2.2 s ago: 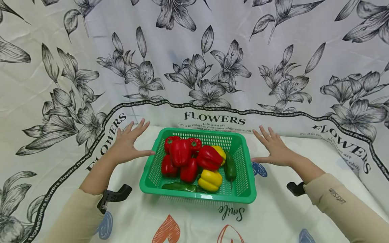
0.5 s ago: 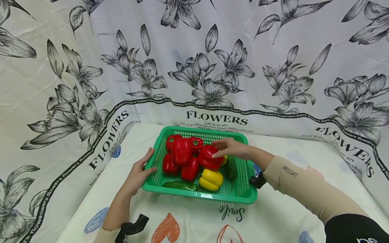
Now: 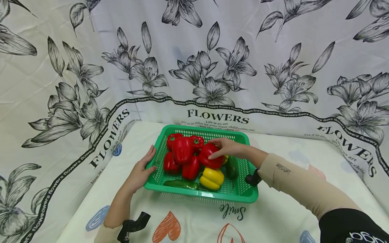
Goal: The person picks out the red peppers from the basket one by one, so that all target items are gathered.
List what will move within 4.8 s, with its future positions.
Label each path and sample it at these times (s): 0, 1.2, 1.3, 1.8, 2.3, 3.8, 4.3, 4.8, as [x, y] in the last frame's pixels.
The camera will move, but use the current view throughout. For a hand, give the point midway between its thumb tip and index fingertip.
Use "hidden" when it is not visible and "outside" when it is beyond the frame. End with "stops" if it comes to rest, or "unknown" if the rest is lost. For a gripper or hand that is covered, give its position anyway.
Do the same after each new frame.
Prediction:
red bell pepper: [211, 156] [213, 154] [214, 154] [220, 152] [231, 144] [276, 141] [273, 147] [267, 153]
right hand: [204, 150] [203, 150] [205, 149] [211, 146] [224, 137] [277, 131] [276, 138] [271, 144]

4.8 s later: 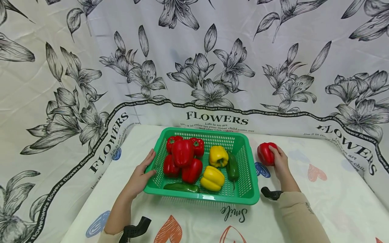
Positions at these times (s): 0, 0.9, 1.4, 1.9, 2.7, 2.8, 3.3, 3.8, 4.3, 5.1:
right hand: [271, 145] [271, 148] [269, 142] [258, 136] [228, 131] [223, 133] [204, 142] [190, 149] [184, 151] [181, 150]

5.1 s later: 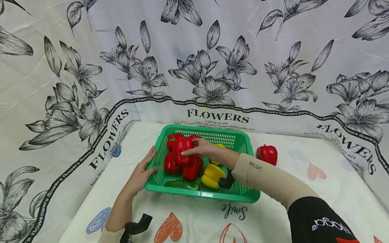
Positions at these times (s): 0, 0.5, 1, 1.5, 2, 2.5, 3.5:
red bell pepper: [183, 151] [183, 151] [185, 149] [195, 146] [206, 144] [217, 145] [246, 145]
right hand: [182, 147] [182, 147] [185, 144] [194, 141] [204, 140] [215, 140] [243, 140]

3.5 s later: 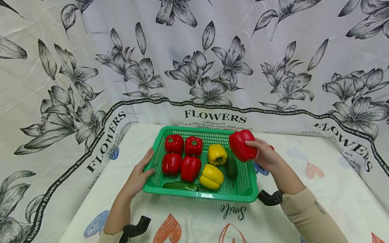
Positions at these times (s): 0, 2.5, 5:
red bell pepper: [243, 145] [289, 148] [283, 154]
right hand: [240, 140] [291, 140] [295, 147]

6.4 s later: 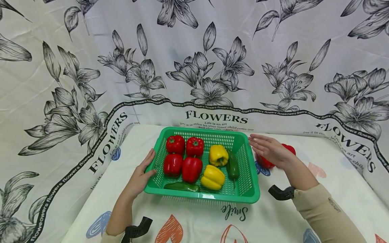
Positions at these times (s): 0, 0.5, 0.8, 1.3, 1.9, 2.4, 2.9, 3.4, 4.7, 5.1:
red bell pepper: [192, 169] [192, 169] [192, 169] [192, 169] [192, 169] [191, 170] [191, 169] [191, 170] [196, 165] [203, 161]
right hand: [250, 138] [226, 141] [210, 148] [195, 157] [189, 163] [188, 166] [186, 166] [187, 166] [190, 158] [198, 155]

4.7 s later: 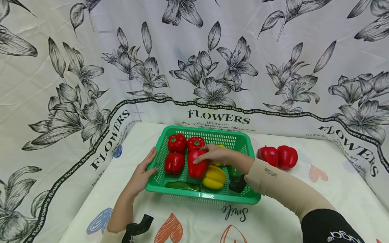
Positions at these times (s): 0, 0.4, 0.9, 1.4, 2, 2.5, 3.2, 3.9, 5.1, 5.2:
red bell pepper: [198, 164] [205, 161] [213, 160] [222, 158] [235, 156] [248, 156] [263, 158] [277, 158] hidden hidden
right hand: [192, 158] [200, 154] [210, 152] [219, 151] [233, 151] [248, 150] [262, 153] [277, 153] unknown

